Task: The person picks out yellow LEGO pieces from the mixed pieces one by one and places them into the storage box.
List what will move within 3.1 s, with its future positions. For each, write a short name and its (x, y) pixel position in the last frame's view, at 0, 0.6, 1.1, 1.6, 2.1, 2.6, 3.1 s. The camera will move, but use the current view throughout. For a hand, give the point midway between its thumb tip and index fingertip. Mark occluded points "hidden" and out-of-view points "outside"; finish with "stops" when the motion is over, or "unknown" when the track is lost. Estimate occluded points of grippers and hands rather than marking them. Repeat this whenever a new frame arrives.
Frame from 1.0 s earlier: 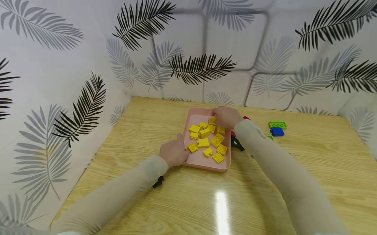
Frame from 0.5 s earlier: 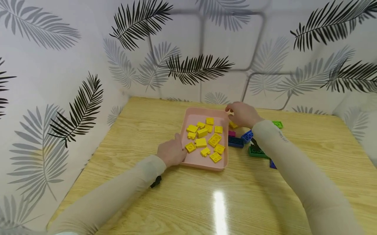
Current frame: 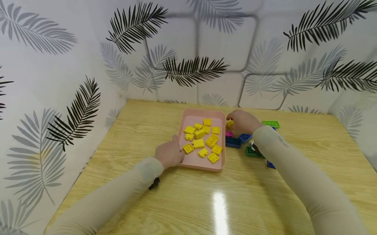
small yellow LEGO brick: (230, 123) (228, 125) (229, 126) (234, 122) (224, 125) (204, 140) (192, 155)
right hand: (227, 123) (227, 127) (228, 127) (230, 123) (220, 128) (202, 142) (192, 154)

